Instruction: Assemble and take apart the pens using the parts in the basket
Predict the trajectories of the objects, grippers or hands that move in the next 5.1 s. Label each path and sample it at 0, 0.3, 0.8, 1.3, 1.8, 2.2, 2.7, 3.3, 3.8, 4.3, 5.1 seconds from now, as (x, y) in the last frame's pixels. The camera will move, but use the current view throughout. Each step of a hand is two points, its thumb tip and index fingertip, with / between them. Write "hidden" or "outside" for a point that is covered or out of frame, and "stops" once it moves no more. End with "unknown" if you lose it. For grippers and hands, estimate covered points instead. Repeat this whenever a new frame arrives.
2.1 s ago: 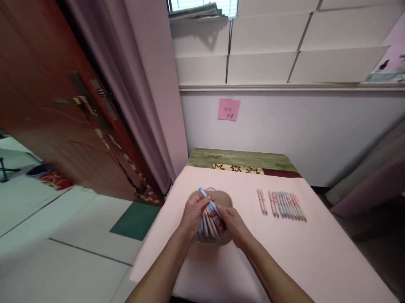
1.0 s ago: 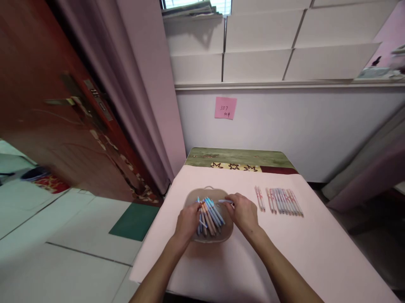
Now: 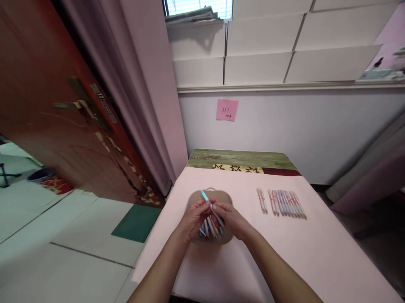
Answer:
light blue pen: (211, 207) (212, 206) (213, 204) (220, 207) (222, 205) hidden hidden hidden hidden hidden hidden
light blue pen: hidden hidden hidden hidden hidden hidden (211, 203) (212, 208) (209, 203) (223, 206) hidden
left hand: (211, 202)/(214, 201) (210, 199)/(212, 196) (213, 197)/(212, 197) (209, 202)/(206, 195) (199, 214)/(199, 214) (197, 213)/(197, 213) (203, 206)/(203, 205) (210, 202)/(211, 201) (208, 198)/(209, 199) (203, 216)/(202, 217) (202, 208)/(202, 209)
right hand: (212, 205)/(211, 217) (215, 209)/(211, 217) (218, 207)/(217, 218) (220, 208)/(218, 212) (227, 204)/(228, 205) (218, 207)/(220, 209) (217, 210)/(220, 210) (217, 208)/(211, 219) (216, 206)/(213, 217) (227, 205)/(225, 205) (214, 215)/(217, 215)

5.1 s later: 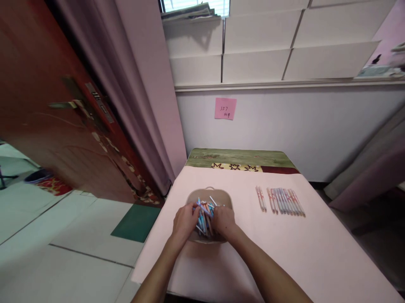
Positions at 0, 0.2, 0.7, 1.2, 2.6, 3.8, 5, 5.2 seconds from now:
orange pen: hidden hidden hidden hidden hidden (207, 204) (220, 211) (221, 210)
left hand: (200, 208)/(201, 208) (209, 203)/(209, 201) (210, 202)/(209, 200) (210, 199)/(208, 197) (199, 205)/(200, 205) (209, 200)/(209, 201) (204, 205)/(201, 200) (201, 211)/(201, 212)
right hand: (213, 214)/(216, 214) (213, 213)/(215, 211) (213, 215)/(214, 221) (212, 210)/(214, 216) (215, 211)/(215, 211) (209, 214)/(212, 218) (224, 212)/(225, 212) (225, 208)/(226, 209)

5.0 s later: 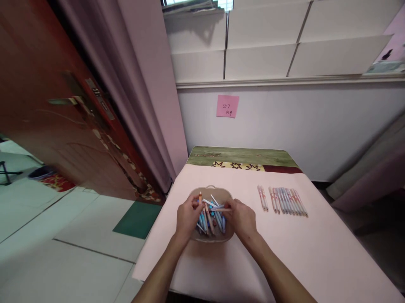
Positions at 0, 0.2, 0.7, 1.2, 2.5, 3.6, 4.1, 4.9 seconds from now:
orange pen: hidden hidden hidden hidden (207, 193) (213, 199) (219, 203) (222, 212)
left hand: (205, 203)/(202, 199) (202, 210)/(201, 211) (200, 203)/(201, 201) (199, 213)/(199, 209) (208, 192)/(207, 190) (208, 196)/(206, 197) (208, 201)/(203, 200) (207, 205)/(206, 206)
right hand: (225, 211)/(226, 211) (226, 207)/(227, 208) (218, 210)/(217, 210) (211, 214)/(212, 215) (211, 204)/(214, 207) (218, 202)/(221, 204) (225, 204)/(223, 202) (226, 198)/(227, 200)

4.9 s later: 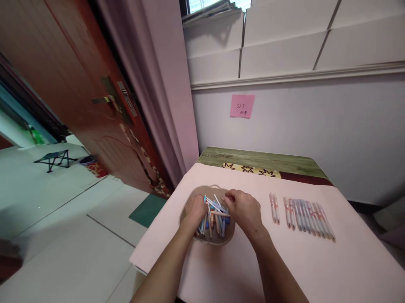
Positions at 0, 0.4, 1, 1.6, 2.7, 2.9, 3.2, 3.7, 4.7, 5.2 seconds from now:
light blue pen: hidden (202, 196) (207, 195) (209, 196) (223, 201) (227, 200) (226, 196) hidden hidden hidden
left hand: (208, 204)/(207, 204) (207, 194)/(204, 196) (208, 196)/(207, 191) (210, 194)/(209, 192) (202, 194)/(199, 194) (201, 198)/(198, 200) (210, 221)/(207, 221) (212, 212)/(208, 212) (206, 191)/(206, 188) (207, 190)/(206, 188)
right hand: (226, 197)/(227, 200) (223, 198)/(221, 202) (212, 200)/(213, 215) (214, 199)/(213, 209) (224, 203)/(223, 203) (230, 203)/(226, 200) (226, 198)/(225, 195) (225, 196)/(223, 196) (213, 201)/(208, 210) (215, 198)/(214, 207)

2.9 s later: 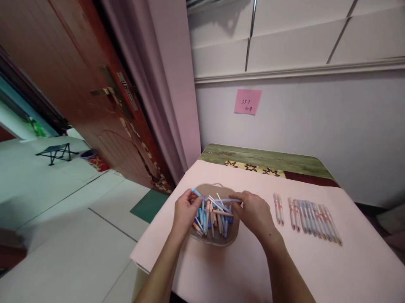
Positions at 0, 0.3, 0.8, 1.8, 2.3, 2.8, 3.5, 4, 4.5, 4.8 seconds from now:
orange pen: hidden hidden hidden (210, 193) (209, 192) (208, 193) (228, 197) hidden hidden hidden
left hand: (204, 198)/(200, 199) (213, 220)/(209, 220) (214, 211)/(210, 211) (209, 191)/(209, 187) (210, 190)/(209, 187) (207, 190)/(205, 188) (206, 199)/(204, 197) (204, 204)/(204, 203) (209, 192)/(206, 195) (207, 187)/(207, 191)
right hand: (234, 203)/(230, 200) (230, 198)/(229, 195) (229, 196)/(227, 196) (216, 201)/(211, 211) (218, 198)/(218, 207) (218, 200)/(218, 206) (228, 200)/(231, 203) (226, 195)/(228, 187) (225, 196)/(223, 196) (214, 200)/(211, 210)

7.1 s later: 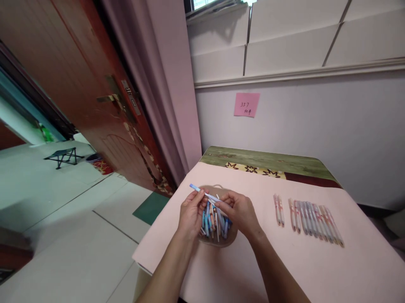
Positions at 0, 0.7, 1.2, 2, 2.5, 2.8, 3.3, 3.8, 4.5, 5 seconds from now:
blue pen: (206, 194) (223, 204) hidden hidden hidden hidden hidden hidden hidden hidden
blue and white pen: hidden hidden hidden (204, 195) (207, 197) (210, 199) (207, 197) (234, 198) (231, 193) (221, 202)
left hand: (206, 190)/(204, 190) (202, 217)/(200, 216) (211, 206)/(210, 208) (202, 191)/(203, 194) (210, 196)/(209, 193) (209, 194)/(207, 191) (206, 194)/(204, 190) (204, 211)/(202, 210) (202, 215)/(200, 204) (212, 213)/(213, 213)
right hand: (218, 202)/(219, 205) (218, 206)/(224, 211) (221, 201)/(223, 203) (210, 202)/(211, 214) (210, 209)/(214, 216) (214, 201)/(211, 213) (214, 205)/(216, 210) (230, 203)/(232, 203) (228, 195)/(229, 199) (224, 201)/(225, 199)

